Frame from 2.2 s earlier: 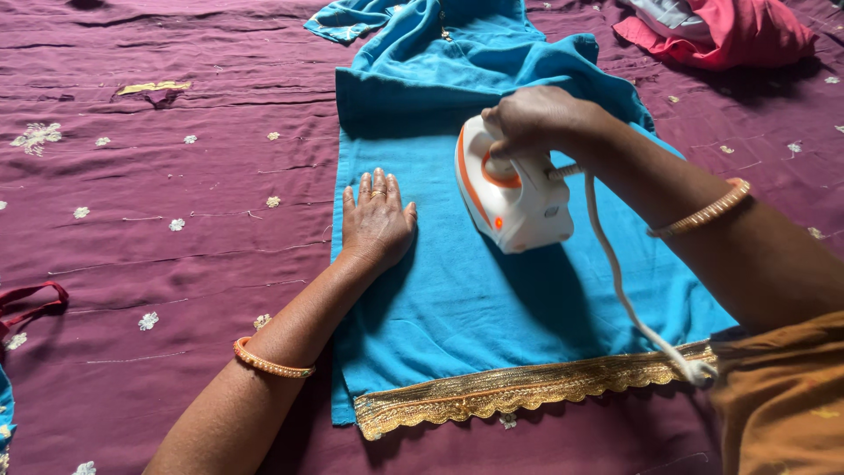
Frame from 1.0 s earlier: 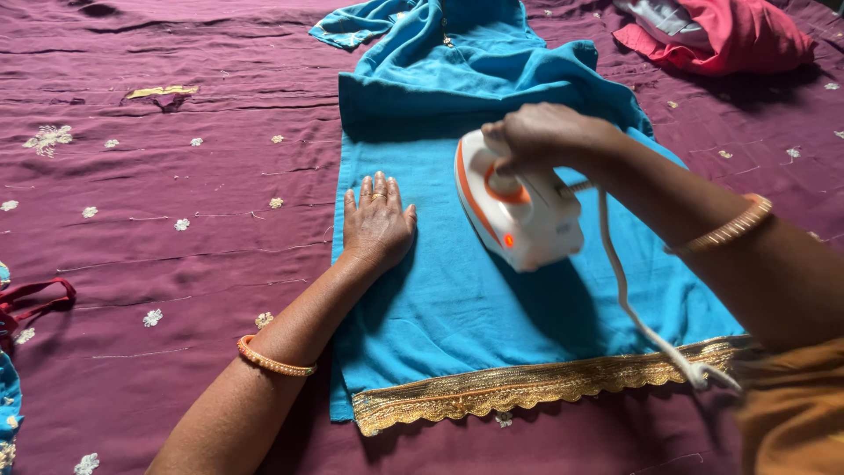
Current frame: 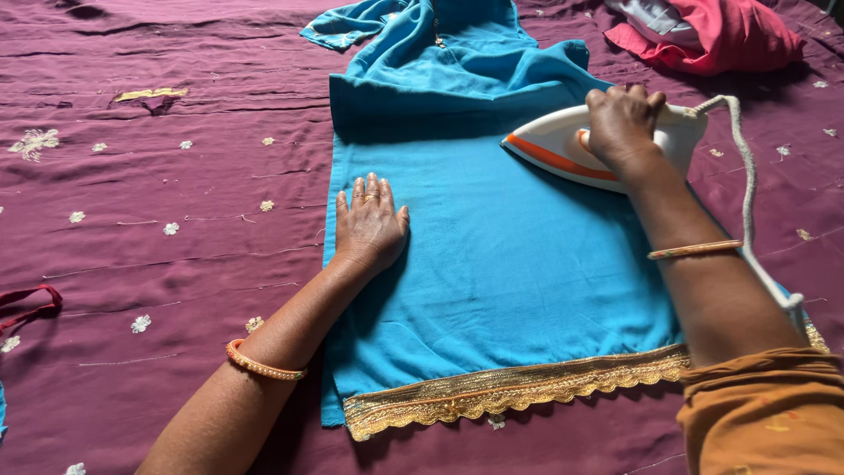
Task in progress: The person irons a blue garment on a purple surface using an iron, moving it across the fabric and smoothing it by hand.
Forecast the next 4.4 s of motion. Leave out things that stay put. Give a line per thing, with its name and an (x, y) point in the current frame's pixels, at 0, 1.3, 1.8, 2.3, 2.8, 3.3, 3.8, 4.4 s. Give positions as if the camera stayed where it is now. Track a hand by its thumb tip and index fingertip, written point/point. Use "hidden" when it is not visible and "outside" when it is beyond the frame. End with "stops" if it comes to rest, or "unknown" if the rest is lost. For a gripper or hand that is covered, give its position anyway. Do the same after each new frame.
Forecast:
white and orange iron: (607, 148) (576, 192) (600, 282) (619, 306) (606, 308) (654, 296) (617, 306) (596, 309)
right hand: (579, 137)/(593, 111) (562, 186)/(561, 162) (594, 283)/(586, 241) (617, 315)/(577, 273) (601, 322)/(553, 284) (668, 307)/(615, 274) (612, 316)/(565, 278) (594, 326)/(545, 280)

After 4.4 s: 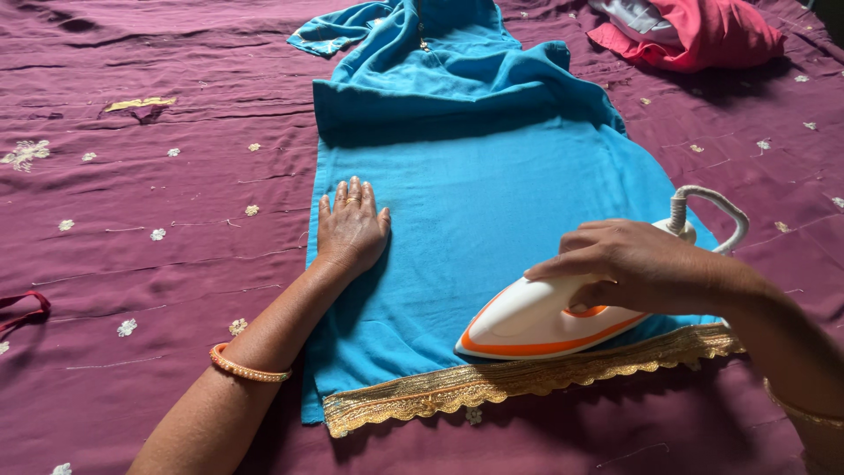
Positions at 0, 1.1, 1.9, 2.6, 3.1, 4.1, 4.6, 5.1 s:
white and orange iron: (570, 303) (603, 289) (601, 292) (584, 297) (599, 287) (599, 286) (582, 252) (582, 240)
right hand: (568, 320)/(521, 277) (605, 302)/(558, 264) (603, 308)/(557, 270) (584, 312)/(536, 272) (601, 306)/(557, 264) (597, 301)/(555, 261) (562, 239)/(540, 210) (554, 205)/(537, 168)

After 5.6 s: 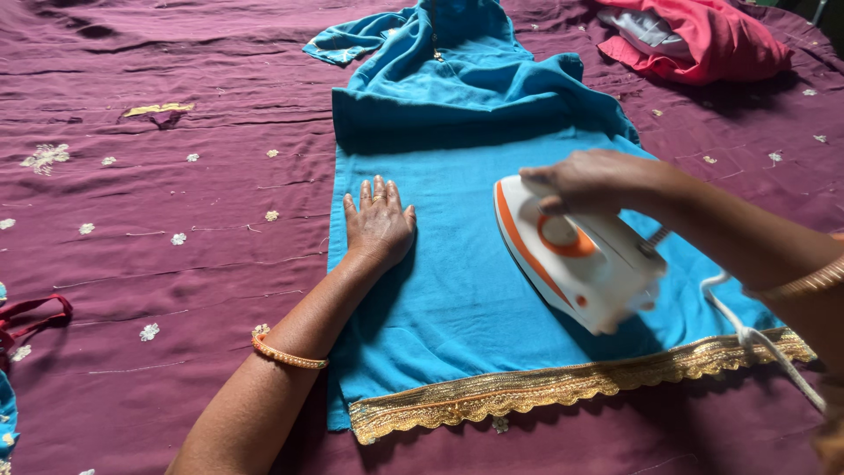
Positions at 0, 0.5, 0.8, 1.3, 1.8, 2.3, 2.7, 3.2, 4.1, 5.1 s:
white and orange iron: (580, 251) (577, 258) (606, 318) (543, 234) (526, 232) (563, 324) (526, 253) (499, 208) (537, 304) (496, 234)
right hand: (541, 213)/(520, 168) (548, 215)/(530, 175) (568, 266)/(557, 217) (509, 197)/(509, 167) (496, 192)/(503, 169) (525, 269)/(523, 228) (495, 211)/(495, 184) (473, 172)/(477, 141) (501, 258)/(495, 217) (466, 195)/(470, 170)

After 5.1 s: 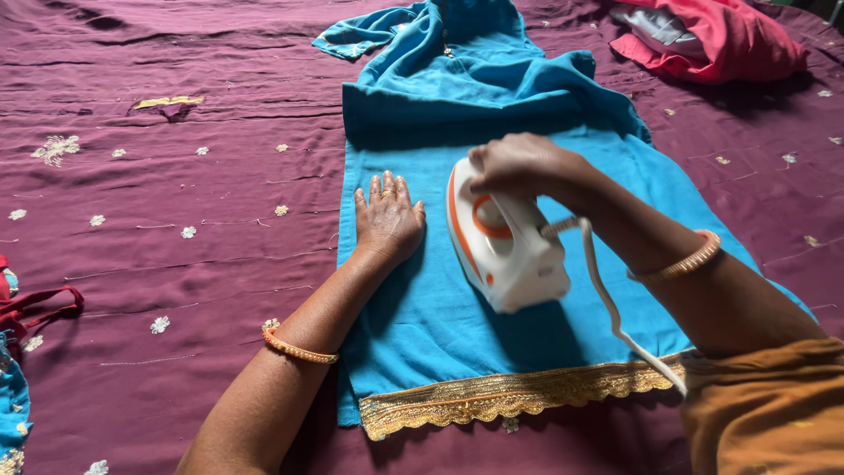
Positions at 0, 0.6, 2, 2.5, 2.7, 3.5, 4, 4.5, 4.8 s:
white and orange iron: (506, 232) (539, 320) (526, 290) (481, 182) (485, 195) (549, 314) (643, 280) (582, 194) (613, 164)
right hand: (477, 192)/(480, 167) (501, 271)/(490, 221) (493, 245)/(478, 201) (459, 147)/(453, 115) (462, 158)/(459, 129) (509, 277)/(487, 215) (622, 275)/(594, 219) (563, 182)/(539, 167) (592, 148)/(572, 132)

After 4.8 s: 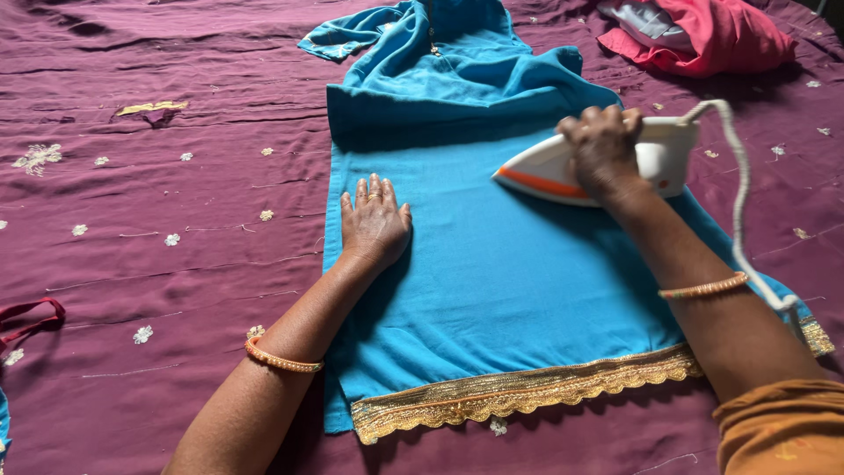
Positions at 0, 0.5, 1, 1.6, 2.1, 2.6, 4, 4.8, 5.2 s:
white and orange iron: (601, 162) (538, 155) (524, 129) (542, 200) (584, 286) (555, 190) (611, 178) (627, 288) (553, 299)
left hand: (405, 206)/(383, 179) (408, 206)/(384, 178) (406, 207)/(383, 179) (407, 207)/(384, 179) (406, 207)/(384, 180) (407, 207)/(384, 180) (406, 207)/(383, 179) (408, 207)/(385, 178) (403, 236)/(388, 200)
right hand: (580, 148)/(560, 131) (511, 137)/(498, 131) (502, 112)/(487, 104) (522, 183)/(502, 177) (574, 287)/(540, 263) (537, 182)/(513, 171) (593, 175)/(569, 154) (611, 289)/(578, 257) (540, 310)/(497, 273)

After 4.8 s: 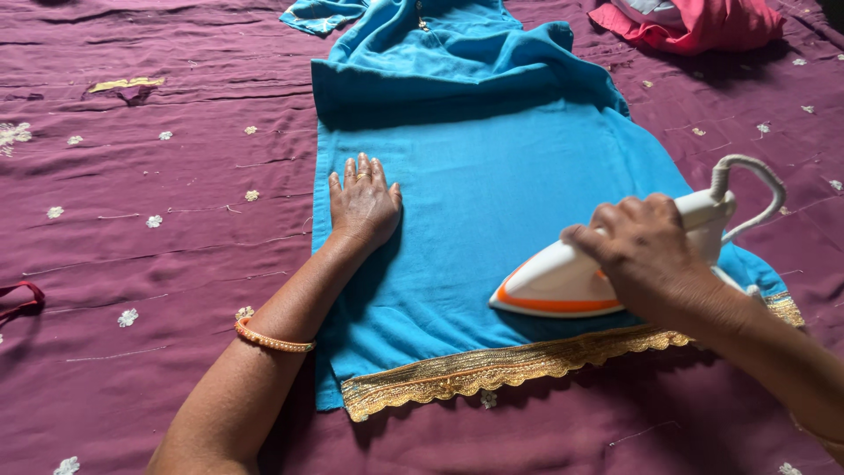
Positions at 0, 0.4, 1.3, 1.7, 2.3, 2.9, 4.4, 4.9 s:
white and orange iron: (609, 261) (537, 274) (506, 272) (448, 304) (428, 192) (413, 144) (450, 214) (445, 184)
left hand: (394, 187)/(370, 159) (390, 216)/(373, 180) (352, 421)/(341, 420) (356, 264)/(368, 257) (440, 376)/(466, 316) (440, 379)/(467, 326) (373, 249)/(360, 211) (346, 172)/(337, 145)
right hand: (594, 263)/(563, 233) (525, 284)/(482, 249) (519, 283)/(479, 231) (462, 313)/(416, 270) (440, 174)/(407, 151) (413, 127)/(392, 98) (426, 187)/(417, 142) (425, 156)/(420, 124)

